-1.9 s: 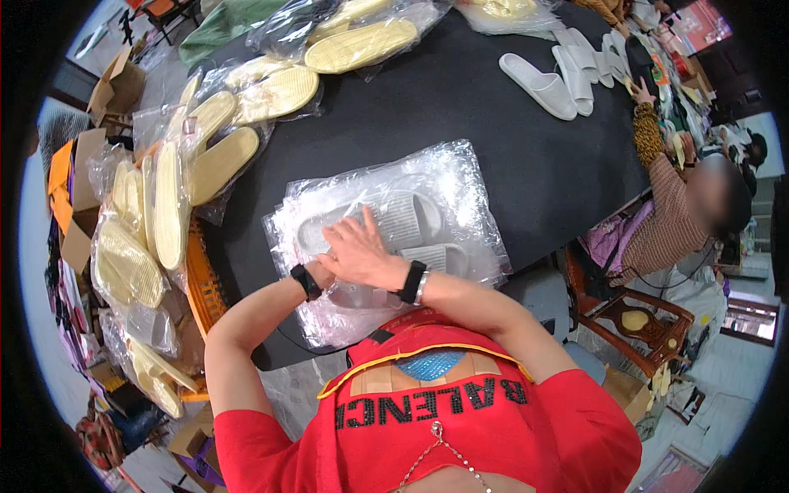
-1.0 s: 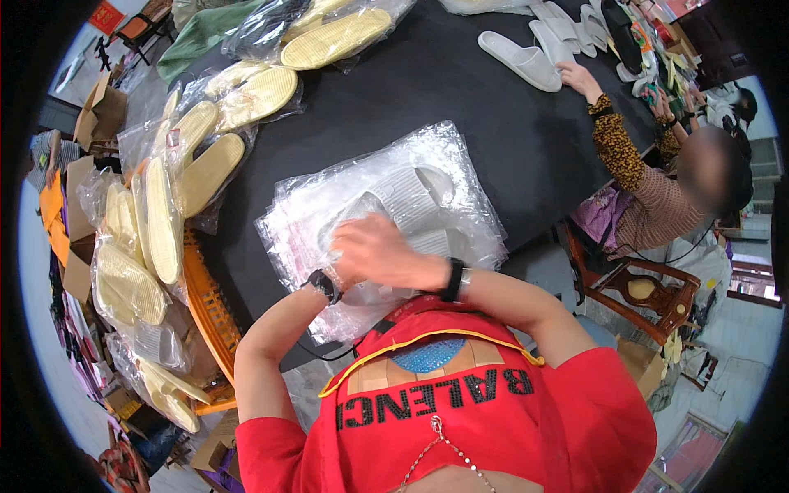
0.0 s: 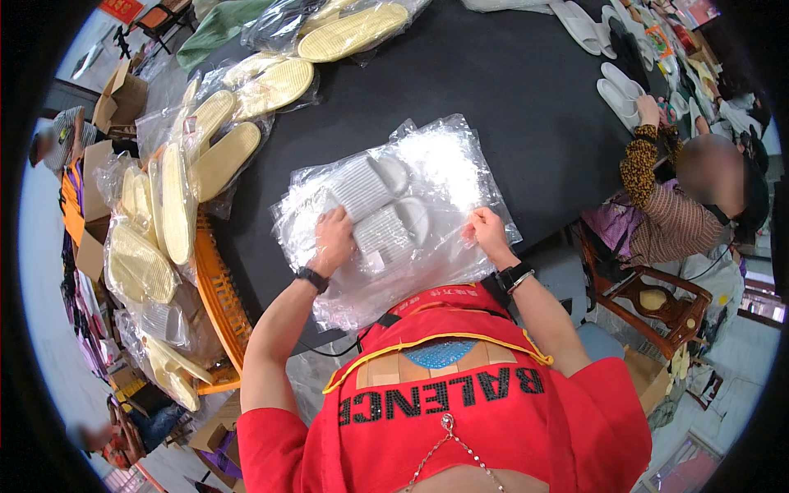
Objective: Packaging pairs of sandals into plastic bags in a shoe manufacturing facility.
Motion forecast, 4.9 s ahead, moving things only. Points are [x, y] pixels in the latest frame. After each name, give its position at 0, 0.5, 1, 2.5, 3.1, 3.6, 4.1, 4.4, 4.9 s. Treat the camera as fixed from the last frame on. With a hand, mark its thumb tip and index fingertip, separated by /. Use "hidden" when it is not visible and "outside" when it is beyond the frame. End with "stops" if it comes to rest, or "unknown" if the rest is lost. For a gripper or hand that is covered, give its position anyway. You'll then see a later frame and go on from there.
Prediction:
pair of light gray sandals: [360, 219] [260, 261] [404, 203] [363, 137] [550, 78] stops
clear plastic bag: [401, 222] [394, 223] [397, 228] [390, 230] [396, 219] [391, 228] [393, 230] [394, 232] [379, 229]
left hand: [351, 233]/[351, 221] [244, 274]/[236, 260] [403, 210]/[405, 197] [360, 111]/[371, 108] [365, 196]/[354, 166] [319, 255]/[289, 253] [367, 183]/[347, 146] [375, 194]/[359, 179] [338, 176]/[309, 147]
right hand: [470, 215]/[468, 218] [480, 217]/[477, 220] [476, 240]/[471, 228] [449, 281]/[425, 238] [454, 250]/[447, 221] [455, 203]/[467, 174] [460, 194]/[485, 166] [461, 202]/[480, 173] [454, 223]/[471, 174]

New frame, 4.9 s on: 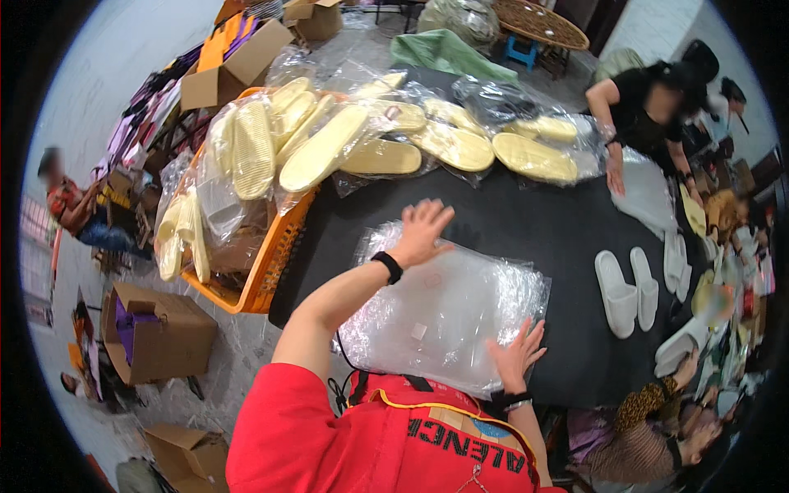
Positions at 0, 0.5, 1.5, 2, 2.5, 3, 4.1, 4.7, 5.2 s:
pair of yellow sandals: [320, 145] [321, 117] [463, 280] [468, 286] [468, 297] [406, 280] [444, 249] [392, 287] [485, 283]
clear plastic bag: [324, 142] [330, 106] [457, 276] [463, 294] [455, 305] [447, 308] [447, 318] [446, 308] [446, 308]
left hand: [447, 248]/[448, 211] [293, 169]/[291, 147] [398, 231]/[392, 210] [405, 250]/[412, 251] [455, 300]/[479, 285] [401, 287]/[407, 281] [446, 253]/[453, 247] [386, 293]/[393, 286] [482, 283]/[492, 280]
right hand: [491, 344]/[530, 319] [455, 384]/[470, 349] [475, 341]/[490, 328] [512, 340]/[506, 343] [507, 339]/[505, 335] [516, 338]/[508, 341] [495, 371]/[501, 367] [457, 370]/[484, 334] [481, 346]/[499, 317]

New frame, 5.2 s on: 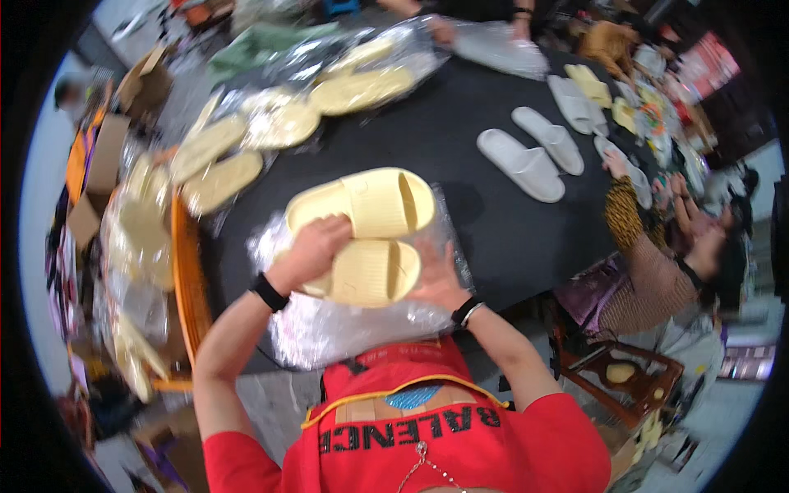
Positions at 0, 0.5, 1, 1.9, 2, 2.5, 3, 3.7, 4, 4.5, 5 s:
pair of yellow sandals: [360, 237] [553, 107] [556, 132] stops
pair of yellow sandals: [216, 164] [216, 164] [216, 164] [216, 172] [219, 175] [189, 175] [295, 246] [297, 244] [322, 234] [334, 259] [344, 259]
clear plastic bag: [216, 169] [216, 169] [216, 169] [218, 174] [220, 178] [195, 173] [297, 251] [305, 250] [321, 255] [347, 268] [355, 267]
left hand: [339, 243]/[346, 235] [474, 174]/[496, 143] [328, 169]/[329, 156] [202, 203]/[205, 207] [205, 205]/[205, 205] [197, 231]/[182, 204] [245, 253]/[229, 239] [236, 231]/[232, 233] [223, 258]/[229, 259] [314, 272]/[315, 246] [349, 270]/[354, 251]
right hand: [399, 293]/[402, 256] [388, 310]/[387, 268] [396, 308]/[396, 267] [408, 308]/[415, 263] [407, 310]/[414, 266] [408, 310]/[414, 266] [401, 301]/[403, 261] [369, 270]/[370, 277] [420, 246]/[417, 253] [426, 243]/[428, 239] [423, 249]/[418, 254]

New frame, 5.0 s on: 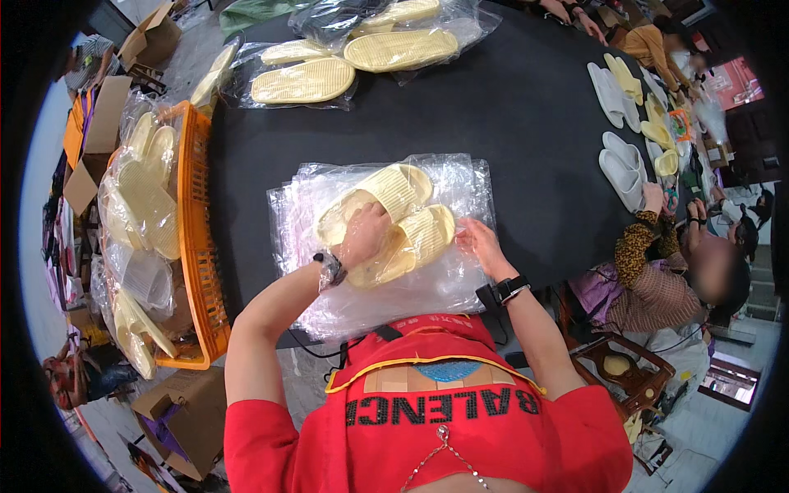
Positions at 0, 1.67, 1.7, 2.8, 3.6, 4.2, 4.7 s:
pair of yellow sandals: [386, 226] [391, 188] [398, 203] [300, 233] [578, 122] [599, 133] [599, 133]
left hand: [387, 237]/[394, 217] [378, 205]/[379, 198] [389, 228]/[389, 223] [288, 242]/[293, 234] [551, 160]/[578, 136] [401, 320]/[409, 283] [308, 138]/[304, 121]
right hand: [466, 223]/[460, 227] [441, 287]/[442, 260] [433, 296]/[434, 260] [444, 291]/[456, 249] [445, 294]/[441, 268] [459, 303]/[453, 273] [468, 304]/[462, 273]

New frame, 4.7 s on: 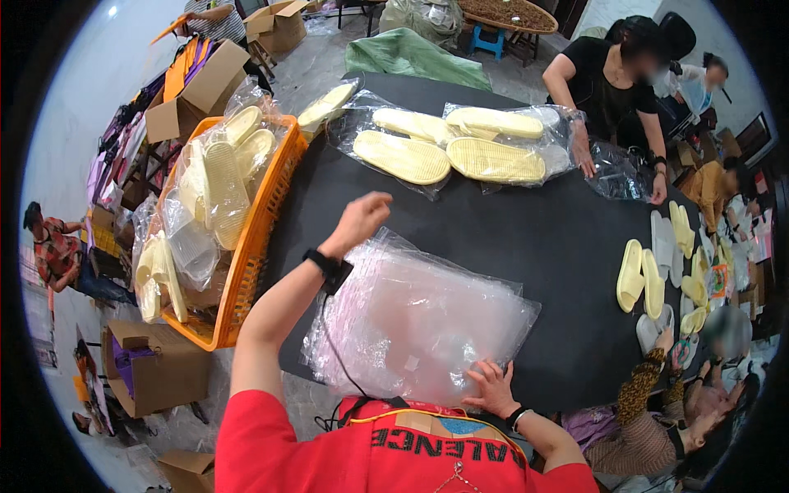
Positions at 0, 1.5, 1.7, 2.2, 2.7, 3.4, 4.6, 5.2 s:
pair of yellow sandals: [406, 145] [371, 176] [332, 209] [337, 279] [370, 285] [376, 296] [373, 288] [376, 317]
clear plastic bag: [394, 143] [360, 174] [323, 210] [321, 263] [377, 288] [402, 305] [424, 323] [425, 325]
left hand: [387, 211]/[389, 194] [320, 227]/[328, 215] [273, 250]/[279, 242] [316, 264]/[330, 258] [316, 244]/[314, 231] [303, 259]/[318, 264] [365, 294]/[370, 285] [368, 320]/[380, 312]
right hand: [464, 402]/[470, 374] [461, 407]/[470, 382] [464, 403]/[472, 377] [468, 402]/[475, 374] [469, 388]/[478, 370] [472, 326]/[466, 325] [493, 369]/[490, 375] [531, 283]/[524, 280]

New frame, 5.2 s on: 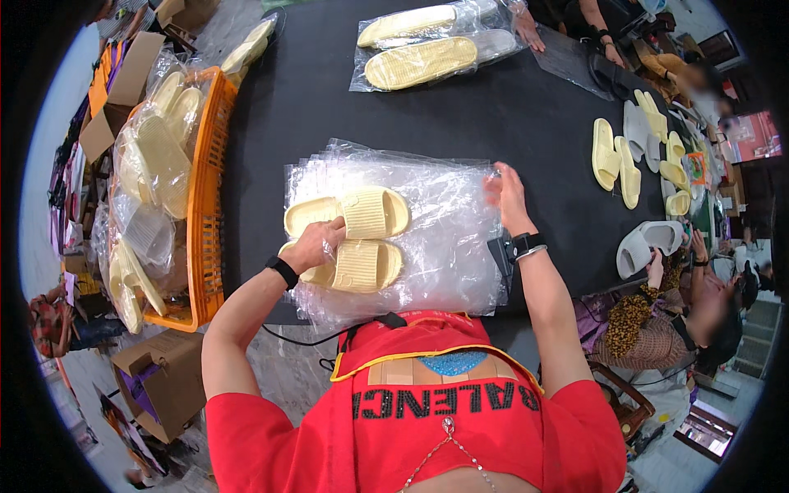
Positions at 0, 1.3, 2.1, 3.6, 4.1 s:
pair of yellow sandals: [346, 238] [455, 236] [415, 259] [590, 161] [586, 179]
left hand: [339, 243]/[349, 231] [457, 241]/[464, 229] [414, 264]/[421, 252] [401, 259]/[411, 236] [346, 230]/[347, 209]
right hand: [502, 167]/[494, 167] [444, 295]/[440, 271] [438, 298]/[454, 256] [576, 196]/[586, 190] [440, 285]/[439, 255]

